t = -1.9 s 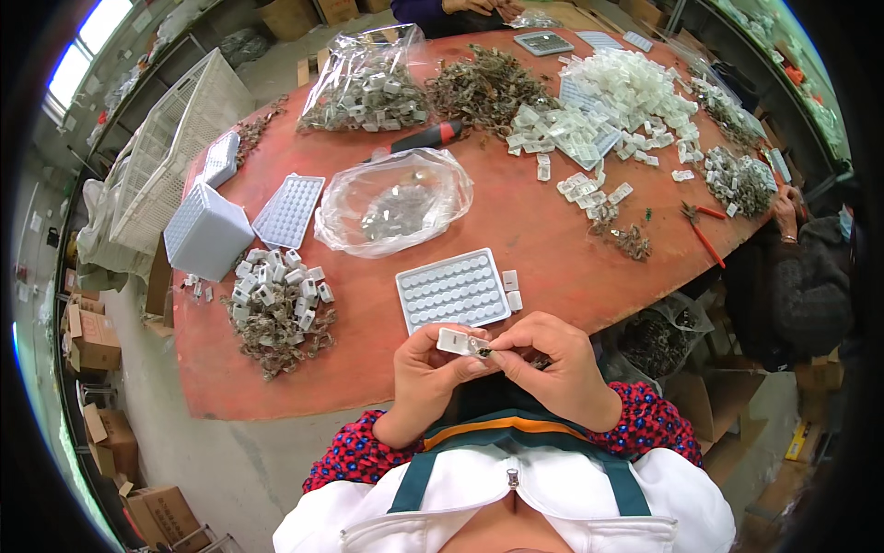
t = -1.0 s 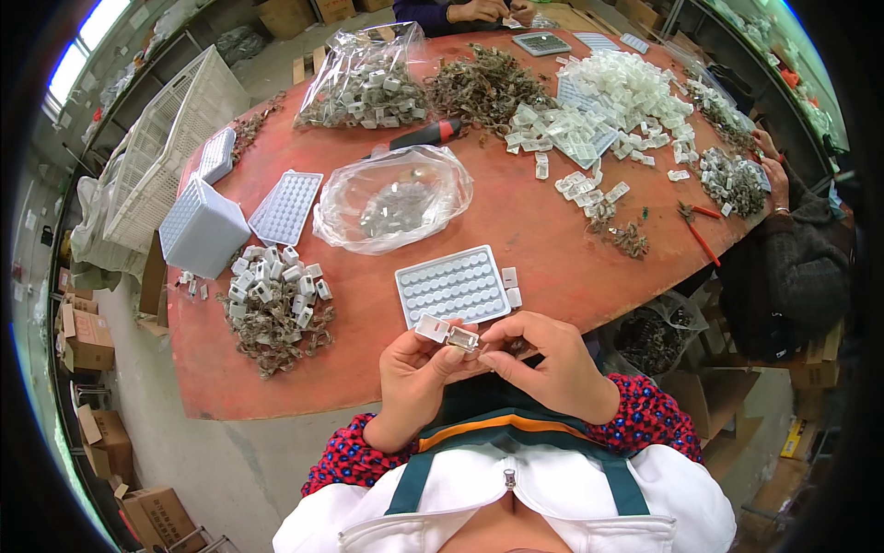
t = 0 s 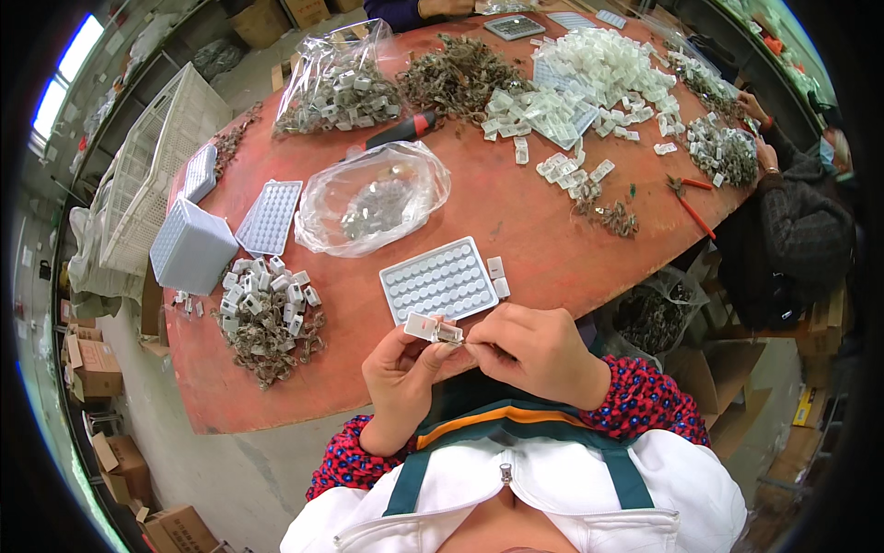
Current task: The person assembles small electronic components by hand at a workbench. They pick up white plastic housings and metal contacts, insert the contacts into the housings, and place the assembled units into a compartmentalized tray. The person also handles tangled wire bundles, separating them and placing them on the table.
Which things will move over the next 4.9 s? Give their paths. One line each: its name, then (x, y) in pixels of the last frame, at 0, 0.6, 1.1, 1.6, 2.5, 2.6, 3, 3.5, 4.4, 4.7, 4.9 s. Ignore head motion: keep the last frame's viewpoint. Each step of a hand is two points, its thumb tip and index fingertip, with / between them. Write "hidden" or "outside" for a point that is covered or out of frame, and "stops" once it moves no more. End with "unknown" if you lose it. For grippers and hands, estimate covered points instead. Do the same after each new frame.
white hinged battery housing with wire: (434, 330) (419, 323) (360, 317) (351, 323) (372, 325) (377, 325) (381, 326) (379, 327) stops
white dimpled tray lid: (438, 282) (438, 282) (439, 288) (446, 277) (289, 221) (282, 230) (275, 228) (273, 223) (289, 215) (284, 215) (283, 209)
stack of white dimpled tray lids: (269, 217) (269, 217) (269, 217) (269, 217) (269, 217) (264, 238) (266, 238) (266, 233) (281, 222) stops
left hand: (443, 345)/(440, 321) (420, 333)/(425, 310) (365, 332)/(368, 309) (355, 336)/(359, 312) (379, 341)/(377, 314) stops
right hand: (478, 348)/(477, 338) (448, 352)/(446, 347) (445, 259)/(447, 240) (452, 231)/(452, 233) (288, 224)/(249, 211) (330, 233)/(256, 236) (306, 230)/(250, 224) (297, 236)/(246, 222) (308, 247)/(253, 224) (294, 230)/(264, 204) (304, 227)/(272, 215)

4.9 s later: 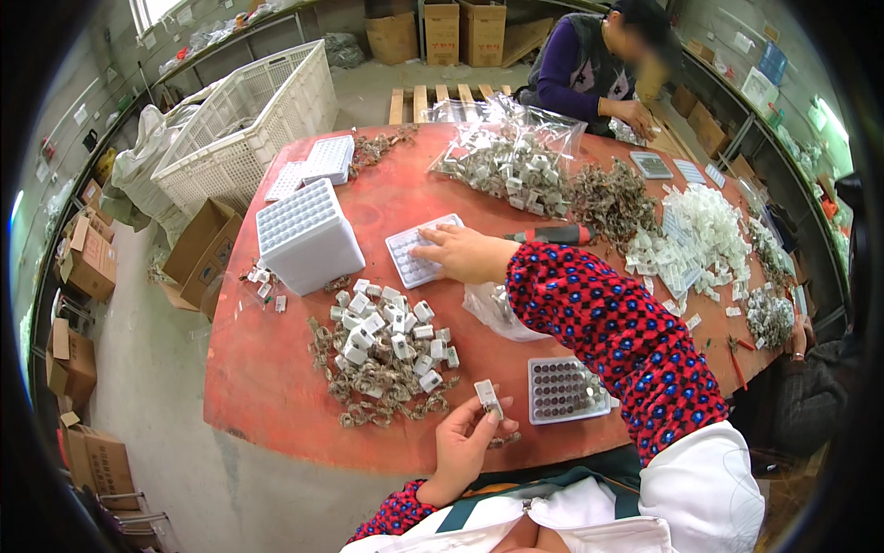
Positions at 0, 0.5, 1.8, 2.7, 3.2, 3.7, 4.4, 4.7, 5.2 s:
white hinged battery housing with wire: (488, 398) (477, 387) (483, 390) (511, 404) (558, 405) (580, 407) (557, 410) (556, 409) (568, 412)
left hand: (493, 414)/(493, 389) (483, 403)/(482, 377) (486, 404)/(489, 383) (516, 421)/(514, 396) (558, 424)/(558, 401) (572, 431)/(569, 405) (557, 428)/(553, 409) stops
right hand: (436, 276)/(405, 248) (599, 355)/(594, 342) (430, 287)/(413, 259) (610, 388)/(613, 381) (607, 390)/(607, 383) (592, 423)/(593, 413) (599, 399)/(603, 391) (595, 392)/(599, 385) (583, 429)/(589, 422)

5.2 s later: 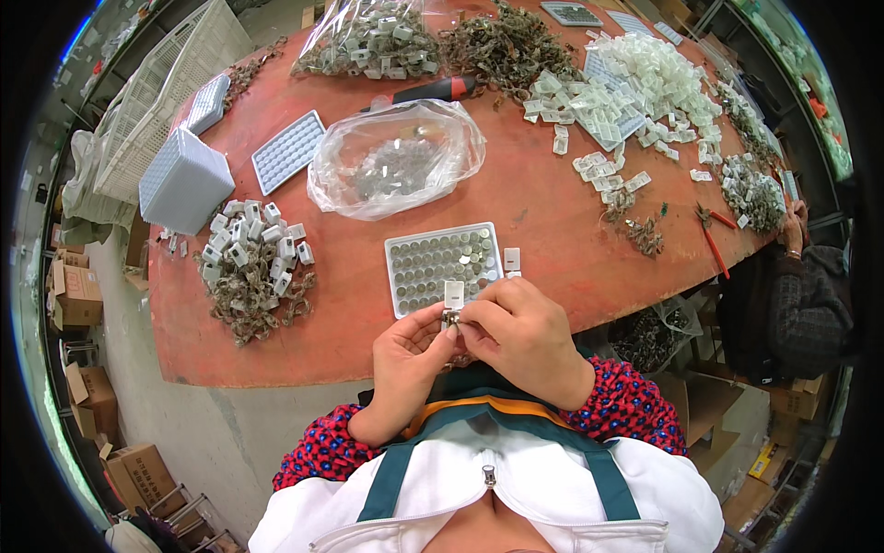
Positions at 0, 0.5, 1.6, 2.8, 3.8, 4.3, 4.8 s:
white hinged battery housing with wire: (453, 304) (450, 306) (447, 305) (451, 324) (408, 305) (404, 294) (422, 289)
left hand: (450, 331)/(448, 303) (449, 330)/(446, 304) (448, 334)/(445, 305) (448, 341)/(450, 296) (410, 321)/(406, 285) (381, 298)/(397, 269) (399, 286)/(421, 262)
right hand: (471, 327)/(472, 317) (465, 334)/(463, 321) (464, 324)/(466, 314) (470, 343)/(460, 328) (440, 261)/(434, 240) (412, 173)/(409, 166) (438, 199)/(421, 188)

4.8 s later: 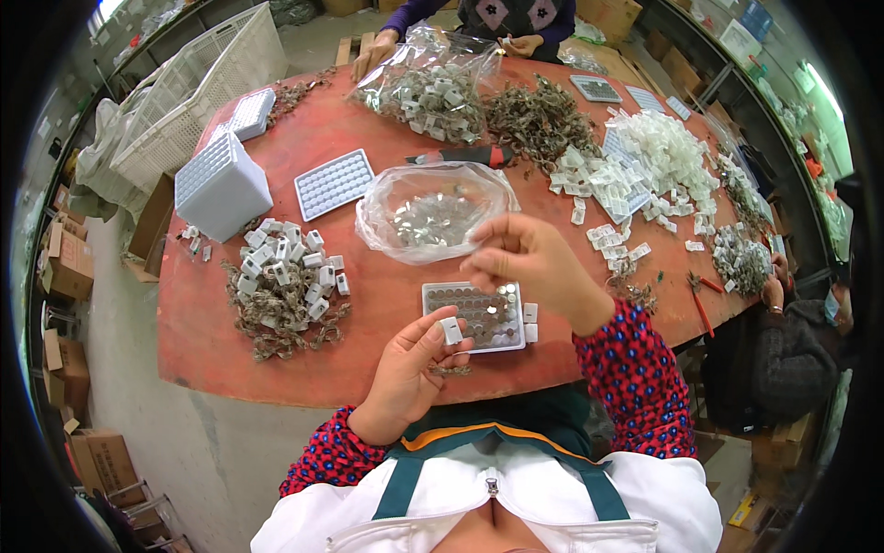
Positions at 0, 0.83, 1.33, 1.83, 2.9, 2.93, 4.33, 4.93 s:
white hinged battery housing with wire: (450, 330) (479, 352) (490, 356) (490, 363) (428, 343) (423, 341) hidden hidden
white hinged battery housing: (530, 322) (530, 322) (530, 322) (530, 322) (531, 324) (532, 325) (511, 352) (487, 355)
tangled brownish wire bundle: (635, 294) (635, 294) (635, 294) (635, 294) (635, 294) (635, 294) (635, 294) (651, 266)
left hand: (432, 326)/(450, 307) (462, 348)/(479, 326) (473, 355)/(492, 333) (477, 360)/(494, 341) (422, 339)/(429, 322) (413, 335)/(420, 317) (504, 362)/(512, 345) (477, 358)/(489, 347)
right hand: (481, 254)/(464, 242) (518, 342)/(513, 335) (506, 356)/(501, 349) (504, 363)/(502, 351) (520, 348)/(535, 295) (523, 348)/(536, 296) (651, 280)/(655, 264) (677, 265)/(674, 251)

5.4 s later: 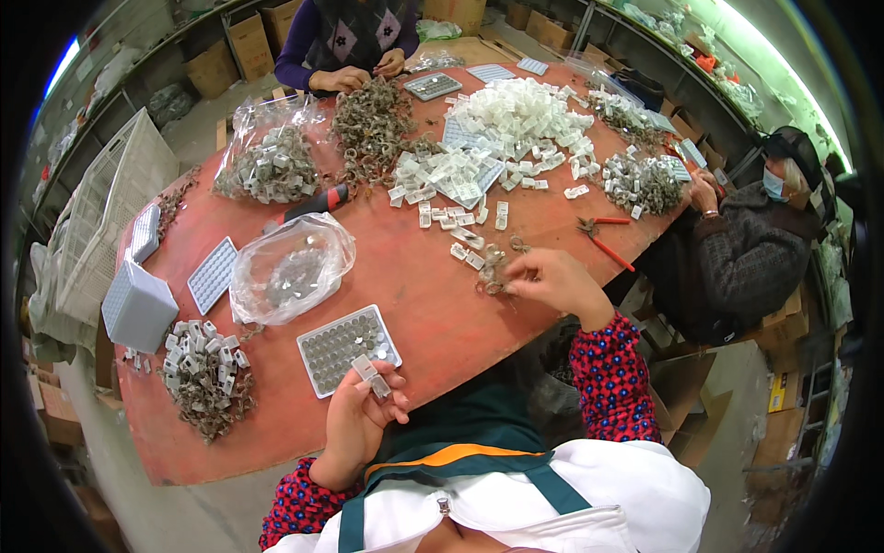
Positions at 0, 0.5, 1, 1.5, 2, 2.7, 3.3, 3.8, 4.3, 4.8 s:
white hinged battery housing: (372, 376) (374, 350) (394, 297) (394, 308) (364, 385) (352, 390) (365, 388) (362, 397) stops
tangled brownish wire bundle: (493, 271) (497, 277) (432, 290) (424, 292) stops
small coiled light wire with metal contact: hidden hidden hidden (457, 283) (433, 319) (398, 370) (389, 391) (380, 399) (412, 421) (381, 401)
white hinged battery housing: (468, 256) (471, 252) (386, 251) stops
left hand: (366, 381)/(387, 366) (391, 345)/(397, 349) (418, 289)/(414, 283) (397, 319)/(408, 299) (402, 376)/(410, 363) (390, 377)/(390, 371) (386, 400)/(381, 368) (385, 406)/(375, 374) stops
right hand: (513, 275)/(515, 267) (460, 244)/(467, 227) (461, 236)/(452, 221) (462, 293)/(446, 274) (429, 379)/(411, 361) (420, 385)/(402, 370) (405, 394)/(399, 380) (394, 400)/(387, 390) stops

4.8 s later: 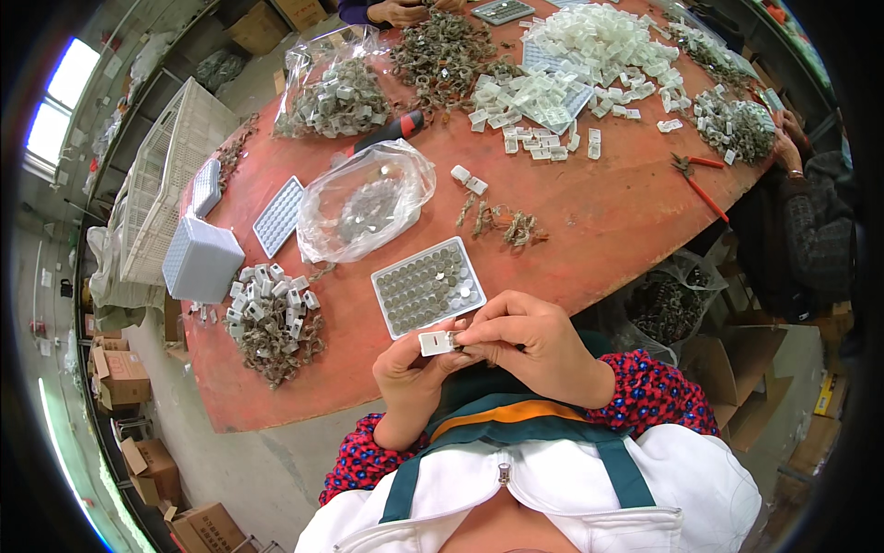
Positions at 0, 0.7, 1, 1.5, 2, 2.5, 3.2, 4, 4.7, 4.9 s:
white hinged battery housing: (442, 343) (435, 335) (431, 335) (431, 334) (422, 329) (408, 321) (421, 313) (433, 312) stops
small coiled light wire with metal contact: (460, 346) (455, 348) hidden hidden hidden (438, 369) hidden hidden hidden hidden
left hand: (463, 353)/(450, 320) (459, 352)/(444, 321) (450, 349)/(443, 315) (440, 350)/(436, 315) (426, 341)/(433, 314) (403, 331)/(412, 312) (425, 337)/(419, 309) (435, 332)/(433, 301) stops
right hand: (474, 351)/(462, 336) (476, 358)/(453, 339) (471, 362)/(459, 334) (474, 351)/(476, 343) (453, 352)/(450, 348) (475, 291)/(478, 281) (458, 307)/(458, 297) (448, 331)/(438, 318) stops

